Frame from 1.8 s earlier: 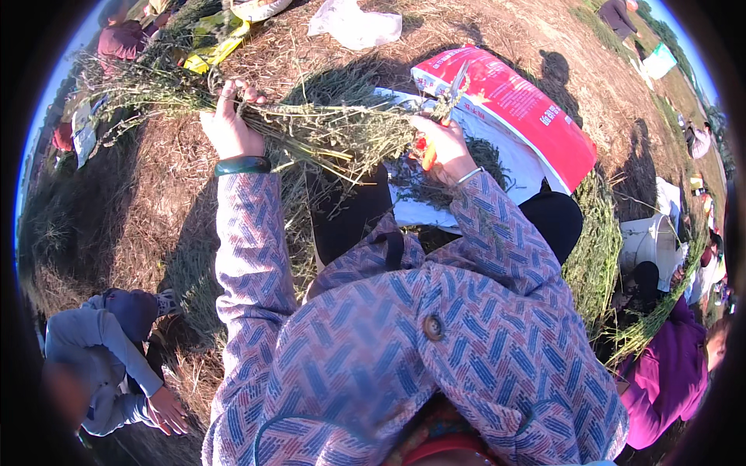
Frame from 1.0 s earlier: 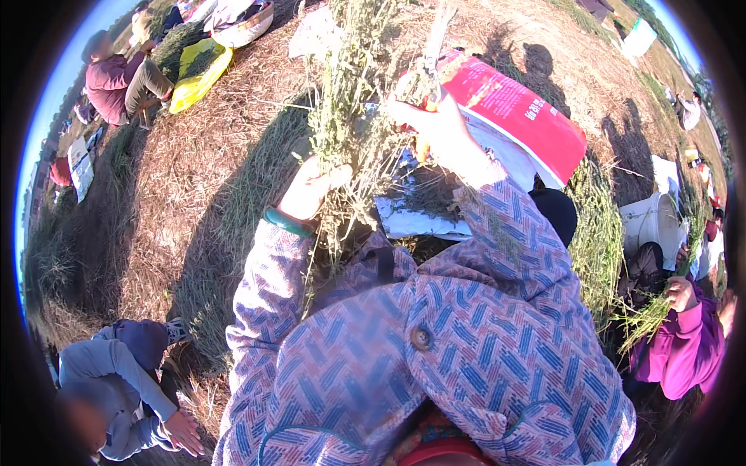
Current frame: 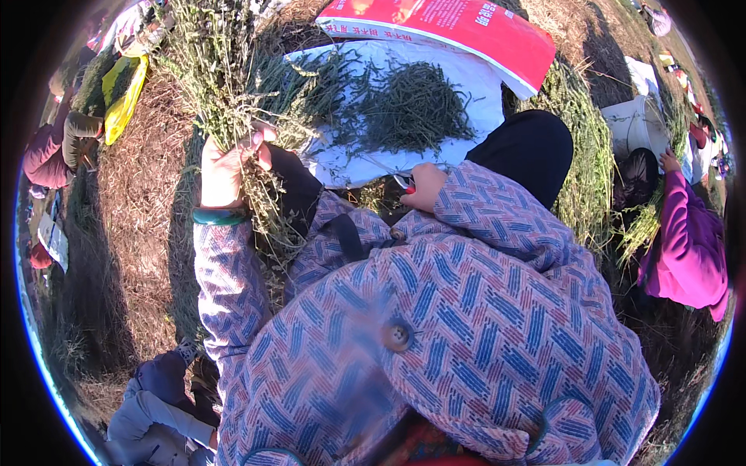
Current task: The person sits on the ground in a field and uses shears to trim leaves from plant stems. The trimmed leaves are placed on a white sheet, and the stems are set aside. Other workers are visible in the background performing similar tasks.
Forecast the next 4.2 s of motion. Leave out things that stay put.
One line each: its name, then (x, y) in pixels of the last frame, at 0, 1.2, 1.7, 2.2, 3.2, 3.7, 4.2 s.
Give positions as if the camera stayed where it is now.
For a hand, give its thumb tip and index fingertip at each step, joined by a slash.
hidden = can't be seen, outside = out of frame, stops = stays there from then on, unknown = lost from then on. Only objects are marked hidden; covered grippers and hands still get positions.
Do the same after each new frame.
red-handled shears: (402, 181) (618, 152) (541, 73) (501, 50) (472, 82) (478, 86) (477, 86)
bunch of leafy plant stems: (231, 105) (492, 92) (445, 38) (404, 29) (395, 9) (385, 6) (380, 10)
left hand: (256, 132)/(261, 129) (460, 133)/(461, 125) (438, 80)/(440, 78) (410, 56)/(411, 52) (402, 44)/(398, 40) (390, 45)/(388, 39) (378, 47)/(380, 40)
right hand: (407, 196)/(418, 179) (599, 160)/(591, 141) (508, 68)/(517, 65) (476, 38)/(480, 37) (460, 90)/(465, 92) (468, 92)/(475, 102) (469, 98)/(468, 106)

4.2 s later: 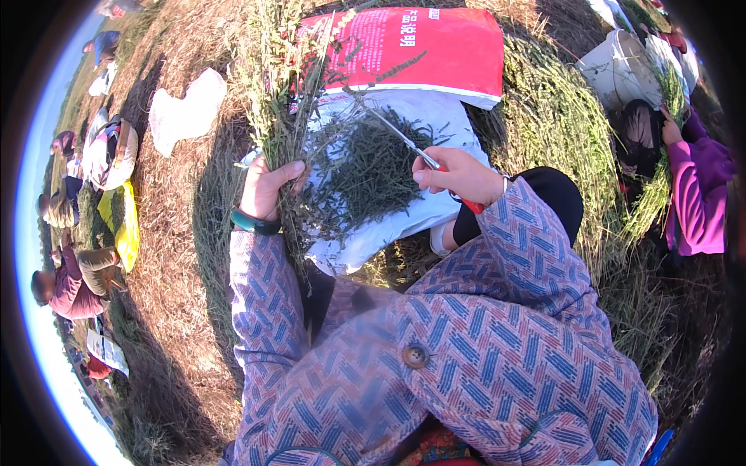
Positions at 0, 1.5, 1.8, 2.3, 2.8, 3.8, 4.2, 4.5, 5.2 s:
red-handled shears: (420, 153) (399, 171) (365, 151) (365, 163) (364, 156) (382, 178) (358, 165) (363, 156) (361, 174)
bunch of leafy plant stems: (282, 122) (243, 127) stops
left hand: (300, 165)/(300, 155) (264, 164)/(272, 159) (271, 165)/(274, 156) (273, 165)/(277, 157) (284, 167)/(286, 158) (285, 162)/(278, 155) (286, 164)/(279, 154) (285, 163)/(277, 156) (281, 160)/(273, 154)
right hand: (414, 176)/(419, 177) (400, 204)/(409, 183) (361, 180)/(376, 162) (360, 189)/(378, 182) (367, 182)/(382, 166) (383, 207)/(400, 192) (356, 191)/(377, 184) (357, 177)/(382, 175) (347, 191)/(367, 202)

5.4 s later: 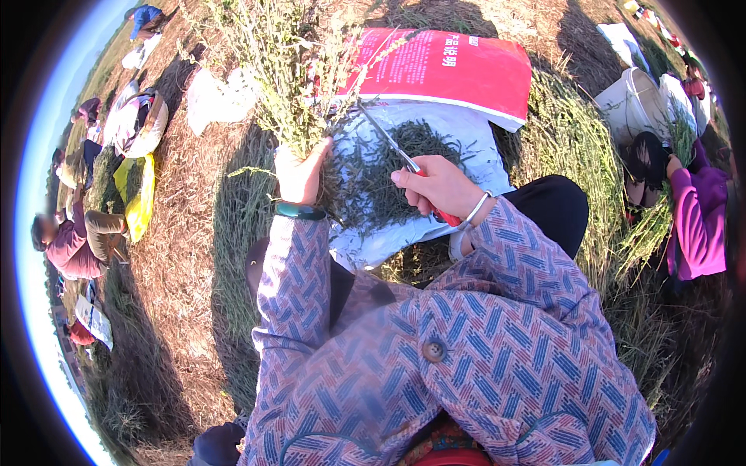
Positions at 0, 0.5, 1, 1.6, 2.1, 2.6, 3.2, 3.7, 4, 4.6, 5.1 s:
red-handled shears: (408, 161) (412, 151) (407, 143) (410, 146) (402, 168) (396, 169) (438, 132) (424, 141) (440, 138) (421, 145) (428, 157)
bunch of leafy plant stems: (298, 107) (299, 104) (301, 110) (302, 109) (298, 109) (304, 104) (303, 102) (317, 107) (312, 104) (320, 110) (318, 112)
left hand: (327, 139)/(323, 139) (329, 140)/(324, 139) (329, 140)/(327, 137) (328, 141)/(324, 136) (322, 134)/(316, 131) (329, 140)/(323, 132) (326, 149)/(323, 139) (328, 158)/(331, 146) (320, 157)/(325, 144) (341, 156)/(341, 146) (341, 160)/(341, 149)
right hand: (394, 177)/(408, 193) (399, 168)/(411, 185) (411, 164)/(431, 158) (419, 165)/(437, 159) (402, 188)/(421, 185) (395, 187)/(413, 185) (426, 152)/(435, 159) (419, 159)/(419, 175) (435, 160)/(441, 174) (413, 169)/(432, 159) (417, 177)/(427, 181)

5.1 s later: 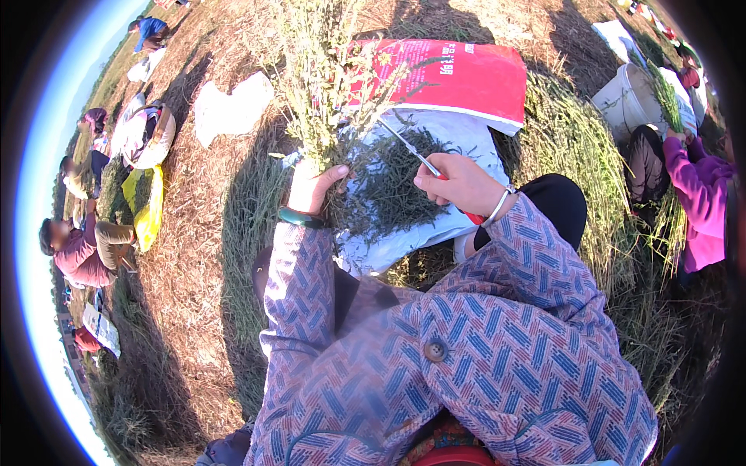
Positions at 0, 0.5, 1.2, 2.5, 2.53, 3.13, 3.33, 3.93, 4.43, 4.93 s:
red-handled shears: (425, 162) (422, 164) (413, 170) (412, 163) (410, 163) (411, 161) (412, 159) (426, 158) (430, 164) (419, 165)
right hand: (416, 180)/(426, 185) (419, 184)/(437, 188) (414, 194)/(439, 191) (412, 186)/(431, 185) (412, 186)/(431, 182) (421, 185)/(438, 174) (420, 180)/(439, 176) (426, 183)/(444, 171) (428, 188)/(448, 183) (418, 186)/(434, 185)

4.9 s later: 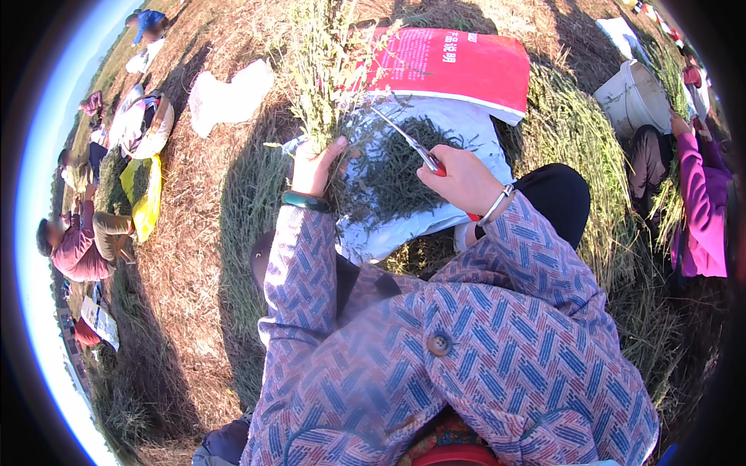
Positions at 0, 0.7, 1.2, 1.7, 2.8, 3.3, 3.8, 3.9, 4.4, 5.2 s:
red-handled shears: (421, 150) (406, 146) (410, 150) (402, 135) (446, 117) (465, 112) (459, 100) (467, 98) (458, 105) (451, 113)
bunch of leafy plant stems: (322, 100) (315, 106) (311, 105) (313, 102) (325, 96) (313, 94) (316, 95) (314, 94) (315, 100) (308, 108)
left hand: (339, 138)/(345, 139) (335, 137)/(334, 133) (333, 135)/(331, 130) (343, 137)/(340, 132) (341, 148)/(340, 139) (324, 141)/(333, 134) (325, 146)/(330, 143) (325, 146)/(331, 143) (321, 150)/(326, 143) (317, 144)/(329, 143)
right hand: (420, 171)/(436, 171) (413, 170)/(432, 163) (414, 177)/(435, 167) (407, 159)/(429, 147) (446, 136)/(468, 133) (462, 132)/(478, 123) (470, 119)/(488, 107) (478, 117)/(495, 107) (470, 120)/(483, 107) (459, 129)/(474, 115)

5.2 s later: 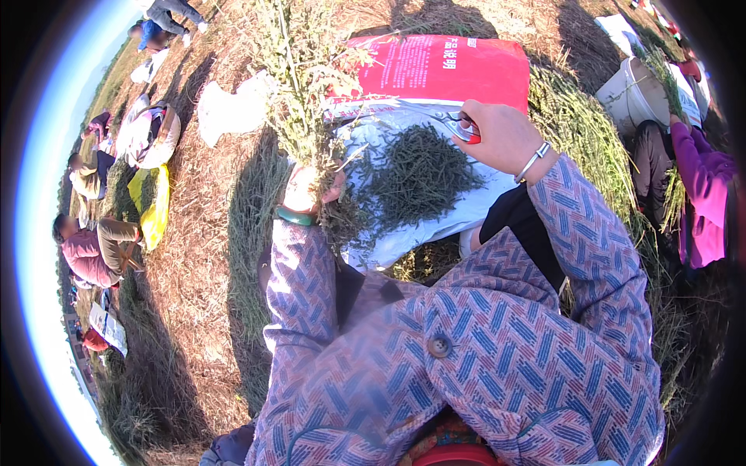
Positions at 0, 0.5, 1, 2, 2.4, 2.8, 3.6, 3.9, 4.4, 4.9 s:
red-handled shears: (449, 121) (442, 129) (446, 99) (468, 116) (453, 107) (359, 184) (414, 129) (396, 133) (382, 125) (391, 107)
bunch of leafy plant stems: (309, 120) (310, 118) (316, 115) (314, 108) (323, 113) (321, 111) (316, 111) (317, 104) (322, 99) (333, 93)
left hand: (319, 156)/(331, 154) (313, 156)/(333, 161) (319, 156)/(333, 150) (326, 155)/(331, 145) (336, 152)/(339, 137) (344, 149)/(340, 139) (340, 141)/(343, 138) (336, 140)/(338, 136) (336, 139)/(342, 143) (341, 139)/(335, 133)
right hand: (457, 137)/(471, 122) (457, 144)/(465, 128) (468, 116)/(480, 95) (485, 132)/(493, 115) (441, 140)/(453, 116) (375, 179)/(370, 155) (394, 152)/(402, 122) (396, 158)/(410, 139) (385, 148)/(405, 136) (409, 126)/(419, 104)

